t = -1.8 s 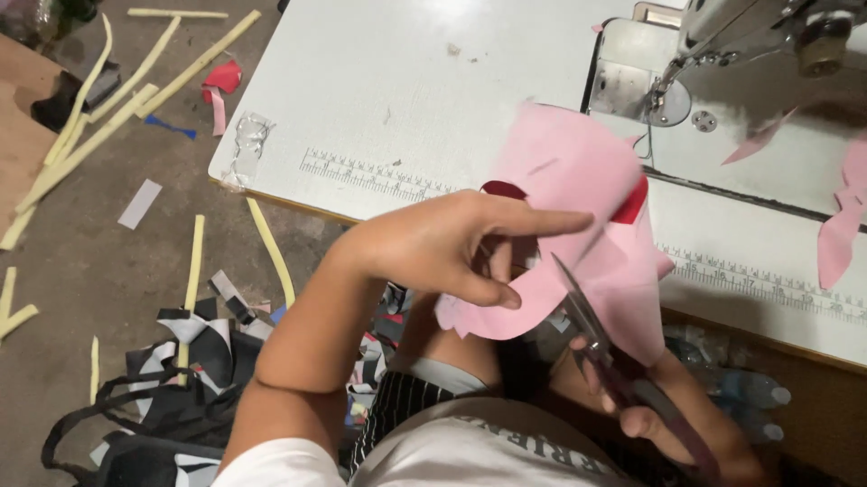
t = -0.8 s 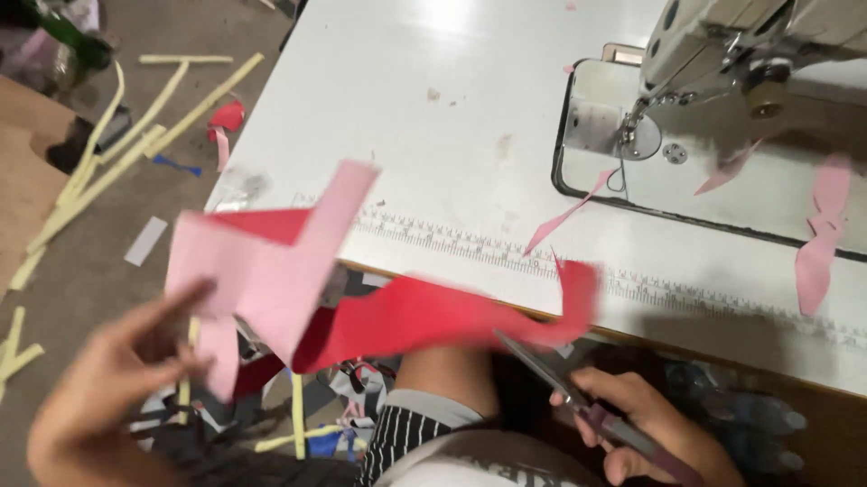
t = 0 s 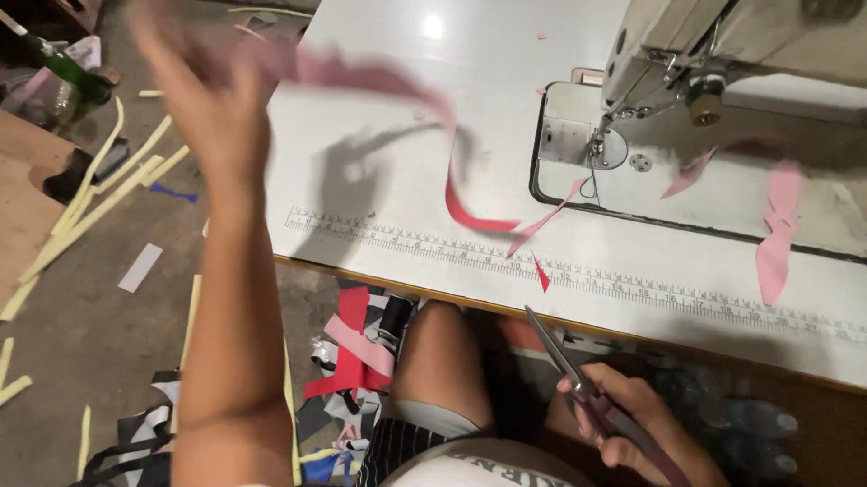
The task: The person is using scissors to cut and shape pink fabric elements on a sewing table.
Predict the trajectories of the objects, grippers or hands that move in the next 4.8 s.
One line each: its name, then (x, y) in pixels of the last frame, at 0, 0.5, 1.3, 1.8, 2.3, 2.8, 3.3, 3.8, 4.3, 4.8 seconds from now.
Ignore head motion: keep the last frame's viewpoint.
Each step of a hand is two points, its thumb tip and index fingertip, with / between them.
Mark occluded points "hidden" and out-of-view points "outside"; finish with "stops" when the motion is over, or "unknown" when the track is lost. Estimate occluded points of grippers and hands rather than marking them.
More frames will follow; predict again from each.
large scissors with maroon handles: (585, 390) (560, 373) (565, 356) (572, 360) (574, 359) (577, 359) (580, 359) (581, 364) (580, 342) (584, 353)
long pink and red fabric strip: (379, 81) (399, 223) (467, 209) (492, 209) (503, 211) (524, 216) (545, 224) (535, 228) (559, 234) (545, 234)
left hand: (231, 72)/(184, 19) (417, 308)/(427, 262) (504, 265)/(434, 177) (530, 286)/(473, 193) (530, 275)/(476, 183) (538, 285)/(507, 190) (539, 314)/(539, 203) (527, 277)/(534, 206) (566, 283)/(543, 227) (549, 265)/(534, 207)
right hand: (615, 455)/(561, 390) (568, 420)/(537, 372) (577, 424)/(544, 352) (574, 427)/(550, 346) (573, 409)/(552, 357) (573, 415)/(557, 349) (575, 418)/(562, 352) (575, 422)/(563, 357) (586, 402)/(561, 334) (579, 411)/(562, 360)

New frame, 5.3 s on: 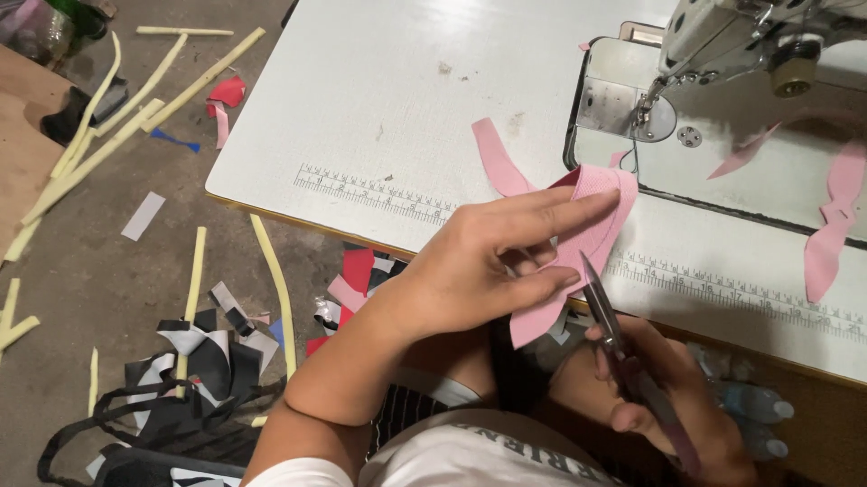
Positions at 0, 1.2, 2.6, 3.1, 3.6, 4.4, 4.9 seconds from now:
long pink and red fabric strip: (596, 223) (598, 234) (604, 210) (599, 216) (602, 223) (623, 223) (623, 224)
left hand: (573, 278)/(607, 200) (587, 288)/(594, 189) (594, 272)/(594, 180) (588, 246)/(568, 150) (603, 271)/(591, 170) (606, 273)/(615, 191) (590, 286)/(630, 190)
right hand: (624, 421)/(589, 337) (621, 421)/(587, 337) (617, 411)/(591, 338) (616, 414)/(588, 328) (615, 399)/(593, 331) (622, 409)/(599, 325) (618, 411)/(605, 330)

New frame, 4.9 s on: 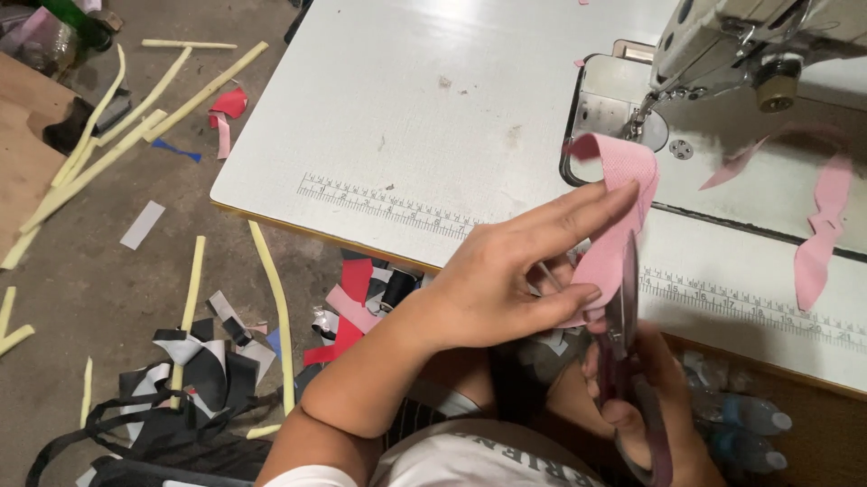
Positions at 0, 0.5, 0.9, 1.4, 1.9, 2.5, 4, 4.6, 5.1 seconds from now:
long pink and red fabric strip: (618, 230) (614, 223) (623, 234) (625, 240) (588, 224) (598, 225) (611, 222) (631, 237) (635, 250)
left hand: (587, 290)/(624, 198) (596, 279)/(613, 199) (614, 262)/(601, 202) (614, 262)/(595, 207) (578, 260)/(578, 195) (584, 269)/(588, 208) (592, 269)/(584, 212) (593, 291)/(607, 234) (600, 297)/(621, 245)
right hand: (616, 414)/(602, 335) (612, 413)/(592, 340) (622, 410)/(599, 344) (626, 393)/(586, 350) (614, 419)/(585, 325) (599, 407)/(588, 325) (608, 398)/(590, 332) (631, 392)/(613, 330) (629, 396)/(610, 337)

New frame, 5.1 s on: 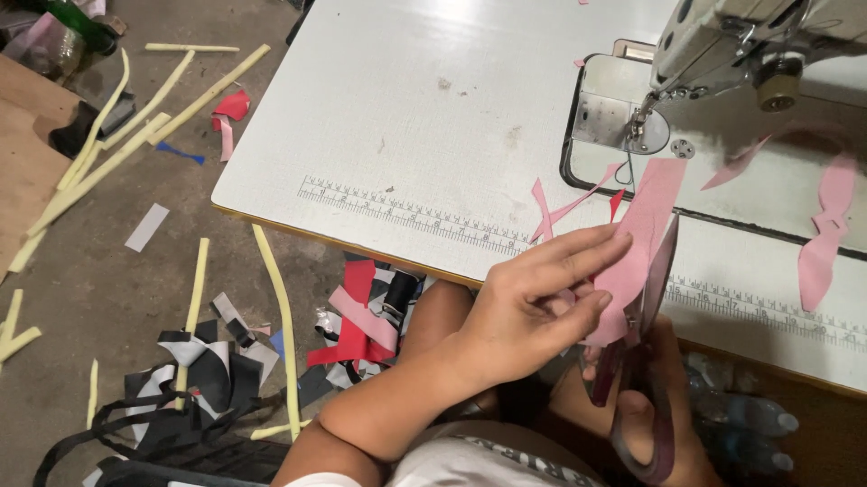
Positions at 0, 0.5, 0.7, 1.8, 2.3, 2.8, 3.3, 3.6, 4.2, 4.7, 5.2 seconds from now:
large scissors with maroon handles: (634, 333) (636, 334) (639, 335) (675, 325) (630, 333) (628, 329) (627, 330) (639, 329) (676, 332) (742, 286) (749, 302)
long pink and red fabric strip: (634, 250) (633, 253) (634, 254) (606, 270) (609, 268) (611, 265) (611, 269) (616, 282) (614, 287) (620, 311) (632, 328)
left hand: (599, 297)/(620, 245) (601, 296)/(623, 244) (602, 295)/(625, 243) (580, 296)/(607, 245) (587, 295)/(603, 245) (595, 296)/(608, 240) (589, 296)/(606, 241) (592, 315)/(624, 265) (586, 315)/(620, 252) (614, 366)/(643, 369) (620, 336)/(631, 302)
right hand: (629, 397)/(610, 338) (632, 399)/(618, 336) (632, 394)/(621, 343) (694, 327)/(637, 316) (621, 411)/(614, 319) (614, 407)/(614, 320) (620, 393)/(610, 339) (629, 393)/(625, 327) (665, 369)/(656, 329) (675, 329)/(699, 274) (659, 347)/(714, 284)

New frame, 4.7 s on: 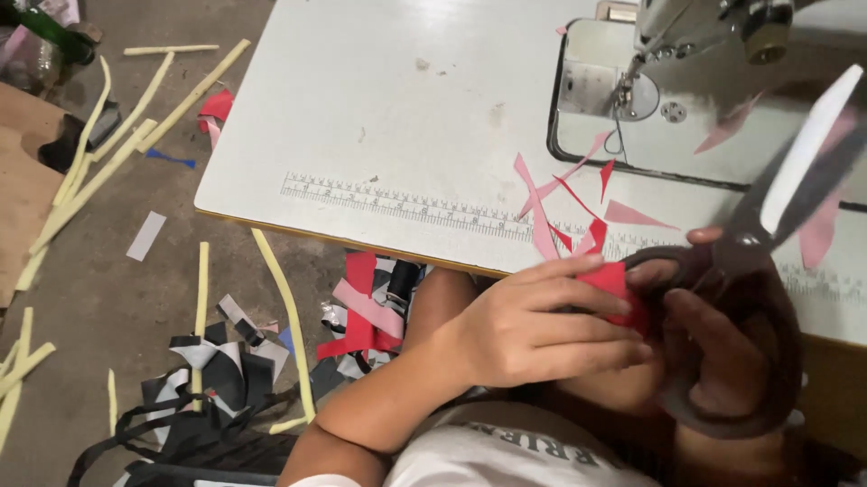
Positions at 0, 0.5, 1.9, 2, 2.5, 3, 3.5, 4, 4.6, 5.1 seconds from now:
large scissors with maroon handles: (738, 250) (747, 267) (732, 285) (728, 287) (734, 269) (712, 273) (675, 288) (590, 290) (609, 293) (620, 286)
long pink and red fabric strip: (612, 287) (625, 303) (614, 268) (612, 270) (619, 273) (607, 280) (554, 220) (547, 209) (597, 227) (608, 238)
left hand: (606, 345)/(637, 346) (611, 313)/(621, 278) (604, 280)/(611, 243) (617, 289)/(612, 250) (615, 285)/(621, 269) (607, 288)/(611, 292) (565, 244)/(558, 227) (576, 238)/(570, 223) (590, 244)/(580, 218) (601, 259)/(591, 248)
right hand: (672, 300)/(694, 241) (656, 319)/(710, 250) (649, 307)/(716, 264) (656, 307)/(700, 268) (646, 292)/(711, 245) (637, 298)/(697, 255) (640, 319)/(645, 271) (577, 352)/(565, 298) (603, 346)/(581, 298) (622, 329)/(583, 323)

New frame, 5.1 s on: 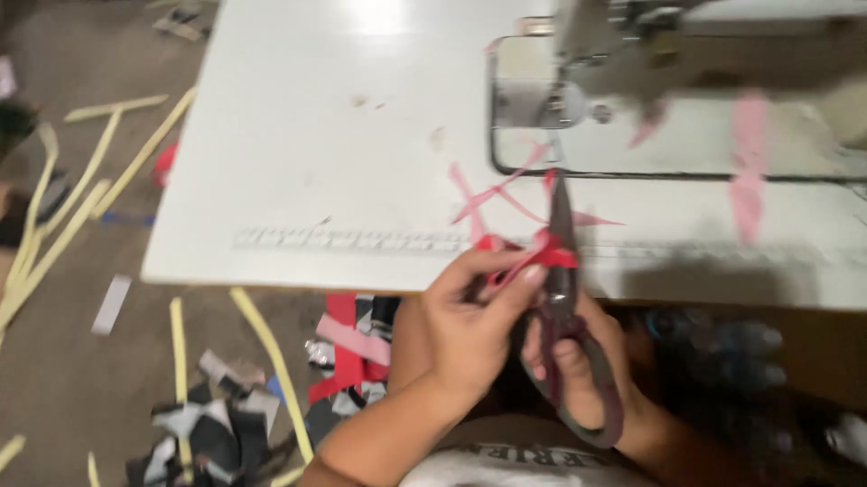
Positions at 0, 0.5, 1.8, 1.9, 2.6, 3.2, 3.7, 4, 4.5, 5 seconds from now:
large scissors with maroon handles: (561, 298) (725, 299) (657, 270) (650, 271) (620, 272) (521, 304) (525, 303) (528, 303) (529, 305) (542, 303)
long pink and red fabric strip: (542, 253) (534, 258) (557, 295) (552, 302) (477, 236) (439, 209) (442, 210) (448, 211) (457, 230) (518, 245)
left hand: (538, 274)/(529, 265) (521, 274)/(503, 216) (546, 302)/(551, 291) (544, 302)/(553, 292) (504, 272)/(493, 260) (480, 249)/(461, 233) (487, 247)/(471, 231) (491, 246)/(474, 233) (474, 250)/(419, 169) (504, 267)/(502, 263)
right hand: (563, 342)/(536, 336) (621, 314)/(676, 277) (581, 301)/(639, 246) (579, 305)/(635, 252) (583, 295)/(582, 259) (521, 370)/(504, 303) (515, 360)/(507, 307) (517, 354)/(510, 311) (519, 361)/(511, 316) (536, 357)/(523, 310)

